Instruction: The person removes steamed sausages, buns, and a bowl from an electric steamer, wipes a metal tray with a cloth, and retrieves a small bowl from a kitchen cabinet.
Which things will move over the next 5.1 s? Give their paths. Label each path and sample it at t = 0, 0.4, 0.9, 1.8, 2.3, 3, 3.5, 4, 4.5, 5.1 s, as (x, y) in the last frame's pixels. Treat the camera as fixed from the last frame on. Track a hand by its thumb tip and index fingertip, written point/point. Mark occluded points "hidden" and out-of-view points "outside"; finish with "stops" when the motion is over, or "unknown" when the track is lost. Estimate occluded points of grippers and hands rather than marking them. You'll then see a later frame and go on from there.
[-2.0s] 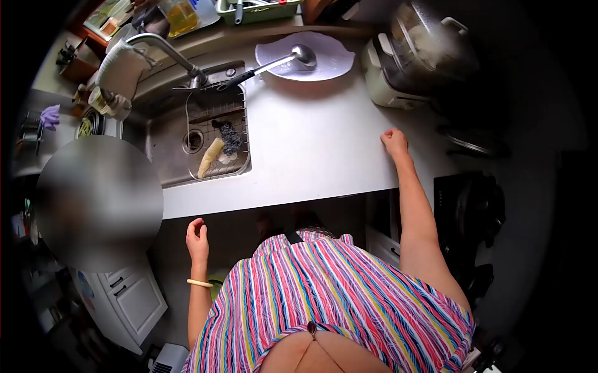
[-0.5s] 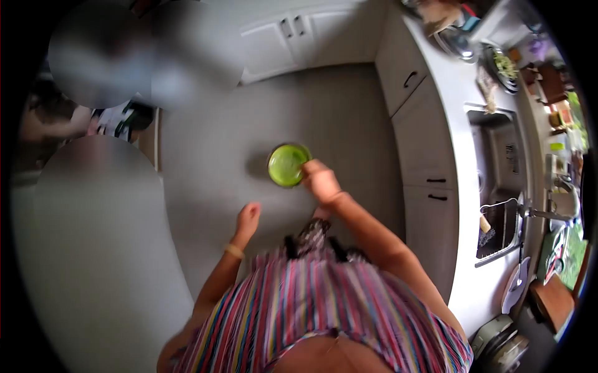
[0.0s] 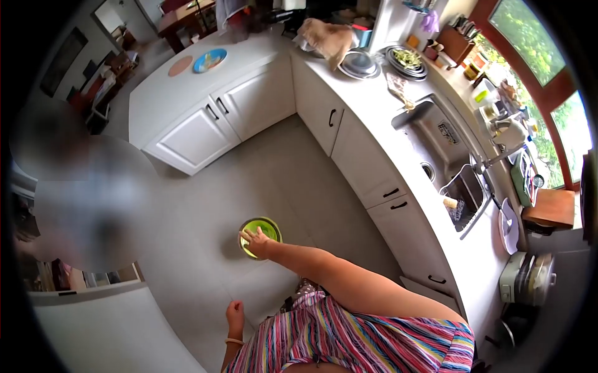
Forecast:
beige dishcloth: (400, 90) (400, 90) (400, 90) (403, 104) (388, 86) (426, 89) (434, 182) (473, 282) (484, 307) hidden
left hand: (241, 303)/(240, 304) (260, 296)/(259, 296) (283, 256)/(281, 253) (412, 113)/(410, 113) (394, 95)/(392, 85) (427, 99)/(432, 92) (424, 187)/(438, 190) (486, 279)/(496, 269) (462, 205)/(467, 201) (499, 222)/(499, 226)
right hand: (255, 250)/(251, 245) (319, 241)/(321, 241) (395, 245)/(395, 240) (432, 204)/(426, 206) (433, 200)/(427, 202) (433, 216)/(427, 216) (439, 218)/(433, 215) (476, 288)/(478, 291) (487, 305)/(487, 305) (492, 256)/(493, 255)

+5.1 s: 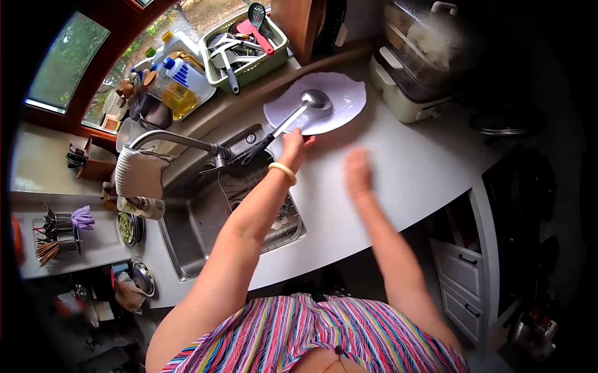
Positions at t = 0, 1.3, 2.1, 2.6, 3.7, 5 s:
beige dishcloth: hidden (358, 84) (349, 138) (341, 180) (255, 264) (166, 257)
lavender leaf-shaped dish: (315, 104) (215, 237) (221, 219) (300, 130) (307, 105) (307, 105)
steel ladle with black handle: (288, 122) (208, 254) (208, 237) (274, 144) (281, 121) (281, 121)
left hand: (300, 131)/(308, 129) (208, 274)/(213, 270) (207, 257)/(215, 256) (274, 163)/(283, 163) (230, 279)/(230, 272) (198, 223)/(196, 222)
right hand: (353, 158)/(352, 152) (352, 78)/(352, 75) (255, 163)/(245, 160) (352, 182)/(346, 173) (243, 277)/(235, 271) (249, 256)/(246, 254)

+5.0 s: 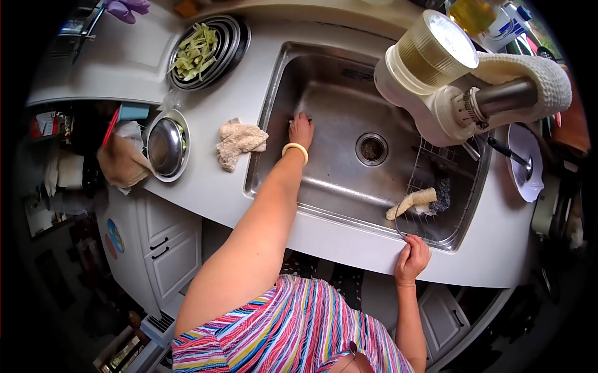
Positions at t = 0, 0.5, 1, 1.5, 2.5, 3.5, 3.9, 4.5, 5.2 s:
tiered electric steamer with clear lid: (559, 213) (559, 213) (559, 213) (559, 213) (559, 213) (559, 213) (567, 216) (562, 232) (561, 235)
left hand: (309, 120)/(306, 117) (319, 145)/(316, 144) (212, 235)/(211, 234) (286, 191)/(286, 191) (432, 243)/(435, 238) (540, 213)/(537, 200) (552, 209)/(545, 198) (540, 230)/(535, 215) (510, 192)/(503, 189)
right hand: (410, 244)/(408, 239) (409, 246)/(407, 241) (404, 247)/(403, 241) (407, 246)/(405, 241) (438, 264)/(441, 259) (551, 245)/(550, 239) (556, 240)/(553, 230) (549, 254)/(548, 244) (495, 311)/(493, 298)

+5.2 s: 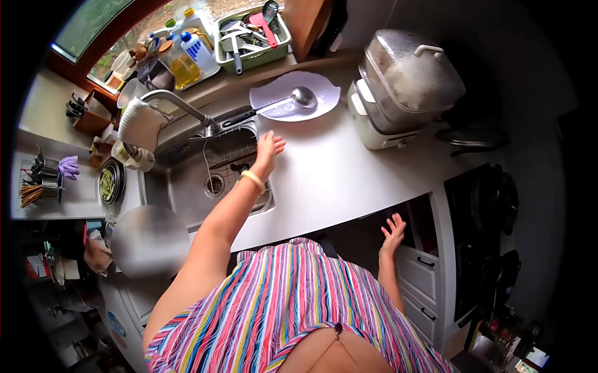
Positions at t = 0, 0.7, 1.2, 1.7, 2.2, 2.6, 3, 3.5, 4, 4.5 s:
beige dishcloth: hidden hidden hidden (159, 206) (271, 93) (334, 77) hidden hidden hidden (324, 94)
lavender leaf-shaped dish: (295, 97) (300, 145) (312, 156) stops
steel ladle with black handle: (268, 107) (272, 162) (288, 180) stops
left hand: (270, 131)/(275, 134) (286, 172)/(293, 172) (199, 226)/(202, 226) (147, 206)/(151, 207) (277, 103)/(272, 94) (338, 85)/(343, 77) (381, 66)/(385, 67) (398, 77)/(400, 80) (375, 73)/(378, 76) (321, 108)/(329, 108)
right hand: (405, 223)/(397, 214) (383, 214)/(376, 209) (375, 183)/(370, 180) (372, 202)/(370, 200) (378, 182)/(374, 180) (377, 182)/(373, 182) (379, 178)/(374, 181) (380, 177)/(374, 182) (378, 173)/(372, 178) (360, 169)/(356, 174)

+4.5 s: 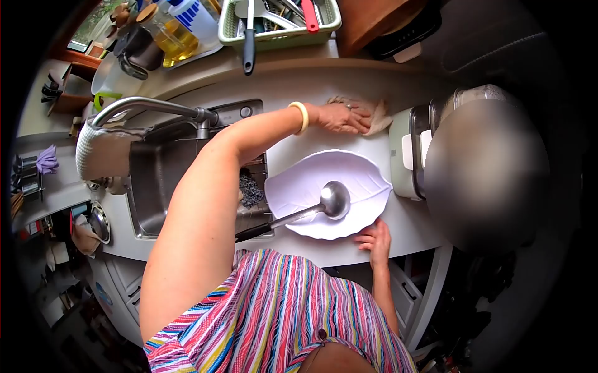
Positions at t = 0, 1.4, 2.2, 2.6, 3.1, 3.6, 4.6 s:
beige dishcloth: (366, 115) (301, 198) (147, 239) (134, 232) (119, 224) stops
lavender leaf-shaped dish: (328, 194) (307, 125) stops
steel ladle with black handle: (297, 215) (270, 127) stops
tiered electric steamer with clear lid: (458, 159) (458, 159) (458, 159) (458, 159) (458, 159) (468, 149) (461, 143)
left hand: (357, 134)/(366, 132) (305, 239)/(312, 219) (137, 257)/(137, 251) (120, 210)/(115, 203) (380, 181)/(369, 171) (427, 141)/(421, 147) (223, 244)/(227, 244)
right hand: (379, 223)/(373, 221) (341, 147)/(338, 144) (347, 229)/(346, 219) (373, 278)/(371, 267) (525, 215)/(516, 205) (501, 159)/(495, 150) (567, 173)/(568, 156)

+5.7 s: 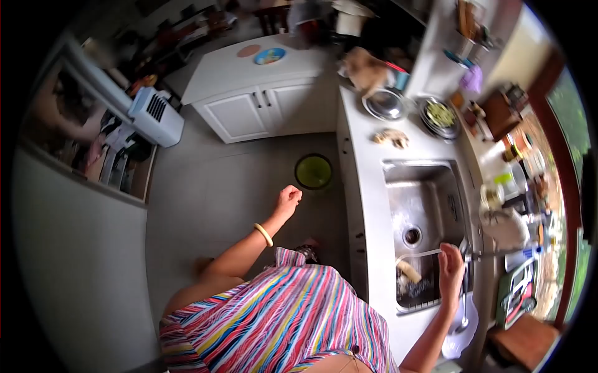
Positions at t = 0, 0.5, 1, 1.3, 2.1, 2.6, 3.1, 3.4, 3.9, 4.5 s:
blue plate with rabbit picture: (270, 56) (270, 56) (268, 56) (320, 49) (397, 342) (404, 347) stops
left hand: (301, 192)/(300, 196) (262, 76)/(263, 77) (263, 60)/(264, 61) (301, 54)/(304, 55) (399, 323)/(398, 324) (404, 329)/(401, 323) (418, 344)/(415, 340) outside/(446, 372) outside outside
right hand: (444, 252)/(444, 247) (332, 166)/(334, 166) (313, 140)/(316, 141) (315, 175)/(320, 176) outside outside outside outside outside outside

